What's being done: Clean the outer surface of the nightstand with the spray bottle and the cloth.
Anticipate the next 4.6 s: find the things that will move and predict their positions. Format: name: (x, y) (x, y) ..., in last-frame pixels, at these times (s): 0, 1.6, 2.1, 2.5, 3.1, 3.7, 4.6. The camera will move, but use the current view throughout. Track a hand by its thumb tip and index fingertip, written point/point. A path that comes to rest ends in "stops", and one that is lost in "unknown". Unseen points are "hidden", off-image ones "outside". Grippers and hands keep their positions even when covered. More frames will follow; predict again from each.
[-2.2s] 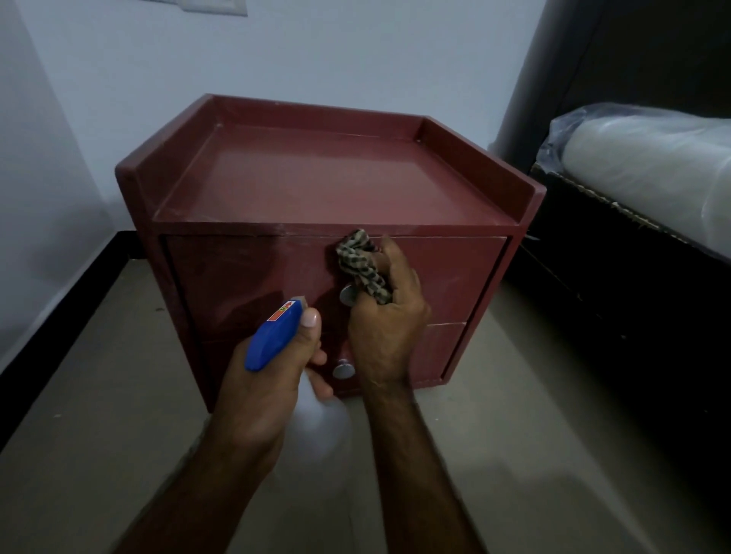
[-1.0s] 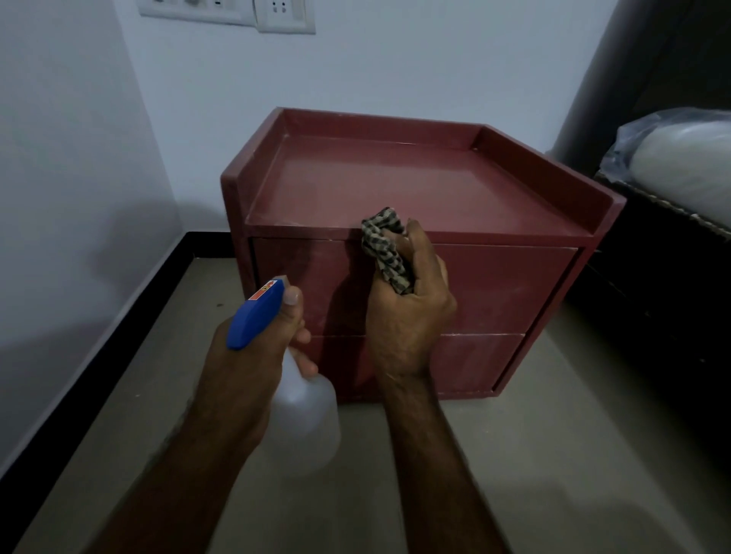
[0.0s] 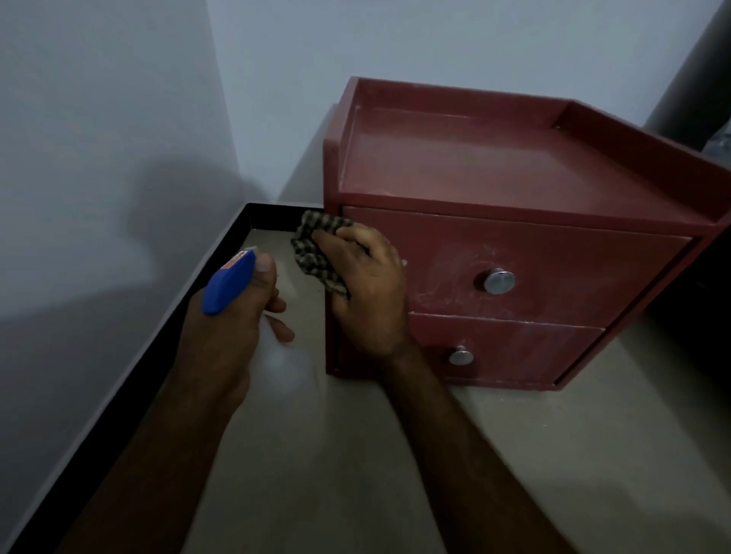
translucent spray bottle with blue head: (267, 340) (261, 369) (270, 363) (281, 361) (289, 361) (315, 371) (322, 371)
checkered cloth: (318, 248) (321, 385) (352, 345) (349, 307) (437, 323) (517, 329) (519, 309)
left hand: (268, 253)/(279, 268) (273, 291)/(274, 300) (283, 285)/(285, 286) (288, 279)/(294, 283) (300, 284)/(306, 288) (319, 289)/(321, 283) (329, 290)/(335, 287)
right hand: (339, 270)/(329, 236) (337, 397)/(321, 376) (357, 364)/(359, 329) (352, 316)/(374, 292) (432, 317)/(482, 304) (514, 322)/(566, 317) (511, 297)/(561, 299)

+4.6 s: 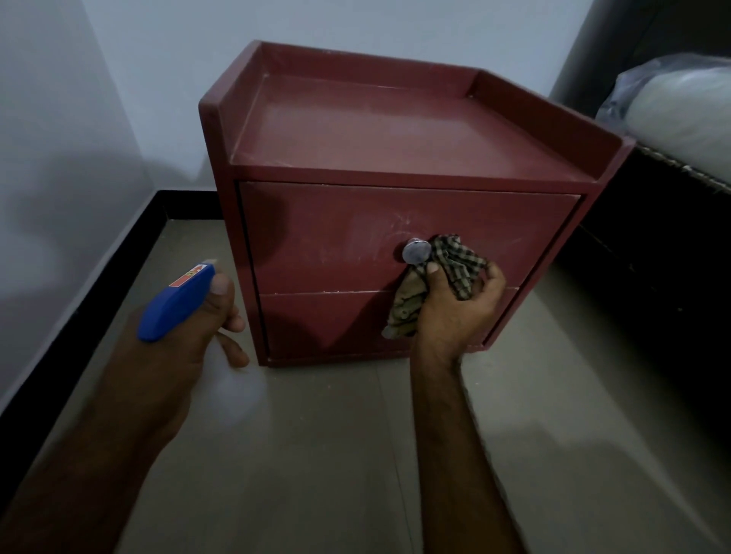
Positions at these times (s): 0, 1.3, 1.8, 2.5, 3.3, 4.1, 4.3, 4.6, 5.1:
translucent spray bottle with blue head: (217, 363) (312, 353) (304, 349) (272, 342) (283, 335) (356, 333) (360, 338) (376, 348) (377, 342)
checkered cloth: (440, 276) (378, 294) (394, 238) (346, 268) (418, 240) (473, 276) (478, 286) (471, 293) (434, 284)
left hand: (214, 273)/(228, 269) (331, 275)/(323, 255) (322, 274)/(321, 256) (289, 256)/(290, 249) (300, 246)/(286, 246) (374, 258)/(375, 256) (383, 273)/(380, 256) (410, 286)/(401, 299) (412, 274)/(399, 287)
right hand: (431, 265)/(477, 263) (377, 294)/(422, 267) (398, 231)/(450, 216) (342, 266)/(379, 237) (422, 220)/(479, 205) (463, 267)/(505, 246) (481, 271)/(528, 269) (477, 280)/(505, 263) (459, 278)/(472, 256)

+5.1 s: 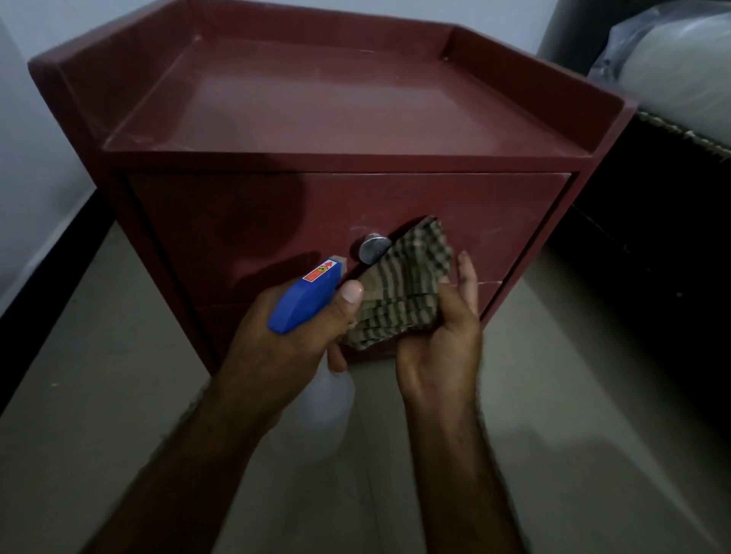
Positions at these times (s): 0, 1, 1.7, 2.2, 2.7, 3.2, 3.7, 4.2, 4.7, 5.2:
translucent spray bottle with blue head: (319, 371) (284, 361) (267, 363) (264, 362) (275, 349) (261, 352) (238, 332) (215, 338) (238, 331) (266, 354)
checkered cloth: (400, 286) (367, 259) (366, 268) (373, 271) (365, 265) (364, 259) (367, 269) (356, 270) (358, 270) (413, 343)
left hand: (357, 286)/(350, 297) (310, 266)/(316, 258) (298, 262)/(303, 256) (297, 260)/(293, 242) (304, 253)/(304, 240) (276, 252)/(274, 244) (252, 230)/(259, 222) (230, 233)/(247, 239) (245, 229)/(255, 270) (288, 263)/(290, 269)
right hand: (427, 279)/(443, 251) (386, 234)/(441, 223) (370, 238)/(442, 215) (380, 246)/(445, 212) (369, 251)/(405, 202) (371, 253)/(394, 204) (369, 260)/(416, 223) (359, 253)/(423, 209) (384, 247)/(444, 240) (426, 324)/(475, 318)

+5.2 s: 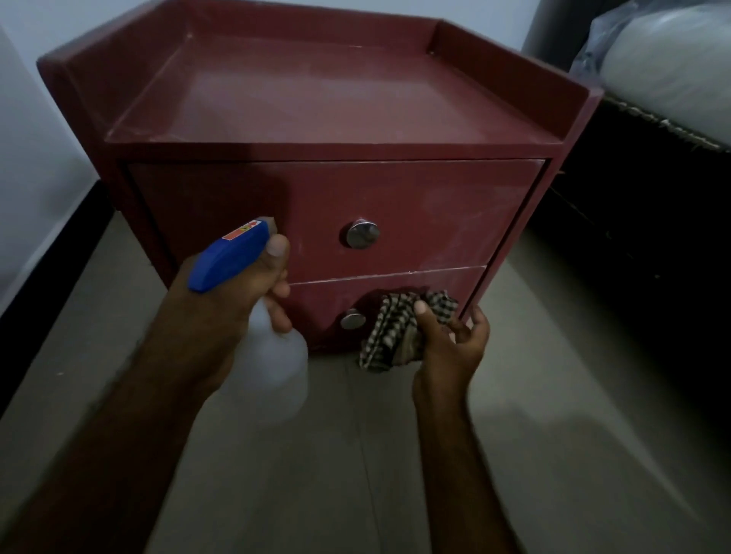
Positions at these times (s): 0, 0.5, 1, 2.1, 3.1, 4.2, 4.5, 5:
translucent spray bottle with blue head: (260, 328) (306, 402) (309, 415) (309, 419) (293, 409) (286, 396) stops
checkered cloth: (402, 326) (369, 356) (369, 359) (368, 371) (351, 334) (359, 330) (400, 350) (408, 330)
left hand: (278, 243)/(282, 253) (343, 333)/(338, 339) (352, 343)/(342, 363) (354, 343)/(340, 367) (330, 327)/(324, 347) (323, 315)/(315, 332) (315, 312)/(309, 320) (317, 312)/(313, 320)
right hand: (414, 307)/(462, 301) (386, 337)/(416, 332) (380, 339)/(409, 326) (375, 352)/(410, 336) (361, 319)/(384, 315) (354, 332)/(371, 303) (417, 337)/(451, 336) (425, 342)/(456, 348)

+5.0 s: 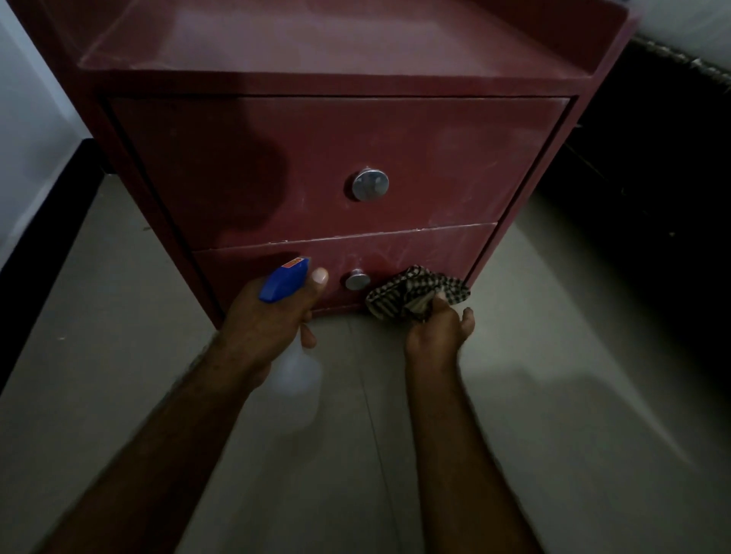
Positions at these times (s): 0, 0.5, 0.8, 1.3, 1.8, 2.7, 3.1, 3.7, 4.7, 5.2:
translucent spray bottle with blue head: (290, 352) (295, 353) (300, 348) (292, 333) (255, 337) (205, 334) (185, 324) (155, 304) (209, 312) (323, 296)
checkered cloth: (413, 292) (407, 287) (414, 267) (463, 158) (347, 238) (399, 250) (422, 170) (239, 110) (380, 229) (500, 148)
left hand: (324, 267)/(318, 277) (326, 268)/(325, 280) (332, 263)/(324, 293) (324, 240)/(318, 266) (281, 236)/(284, 244) (223, 222)/(236, 261) (193, 208)/(210, 244) (143, 188)/(173, 216) (220, 213)/(232, 229) (350, 198)/(344, 234)
right hand: (431, 304)/(462, 310) (427, 273)/(466, 288) (431, 254)/(477, 270) (477, 143)/(545, 151) (352, 228)/(405, 219) (415, 235)/(473, 242) (425, 150)/(507, 126) (253, 156)/(260, 86) (400, 243)/(417, 203) (507, 155)/(554, 111)

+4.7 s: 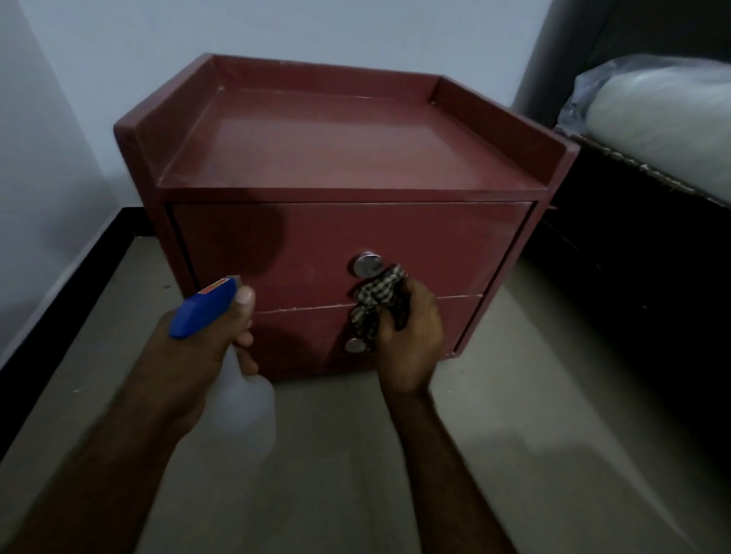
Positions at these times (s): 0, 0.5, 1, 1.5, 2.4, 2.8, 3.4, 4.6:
translucent spray bottle with blue head: (228, 375) (326, 363) (333, 366) (259, 376) (159, 383) (128, 378) (108, 373) (100, 372)
checkered cloth: (378, 299) (478, 238) (455, 322) (422, 356) (280, 373) (278, 338) (225, 359) (253, 241)
left hand: (248, 293)/(252, 301) (351, 284)/(346, 309) (355, 290)/(353, 316) (278, 293)/(275, 283) (170, 293)/(183, 308) (135, 282)/(159, 303) (102, 280)/(132, 286) (106, 271)/(138, 296)
right hand: (395, 312)/(410, 279) (483, 244)/(518, 213) (461, 330)/(477, 308) (427, 350)/(454, 343) (296, 367)/(320, 366) (284, 331)/(321, 326) (235, 366)/(259, 335) (269, 233)/(311, 209)

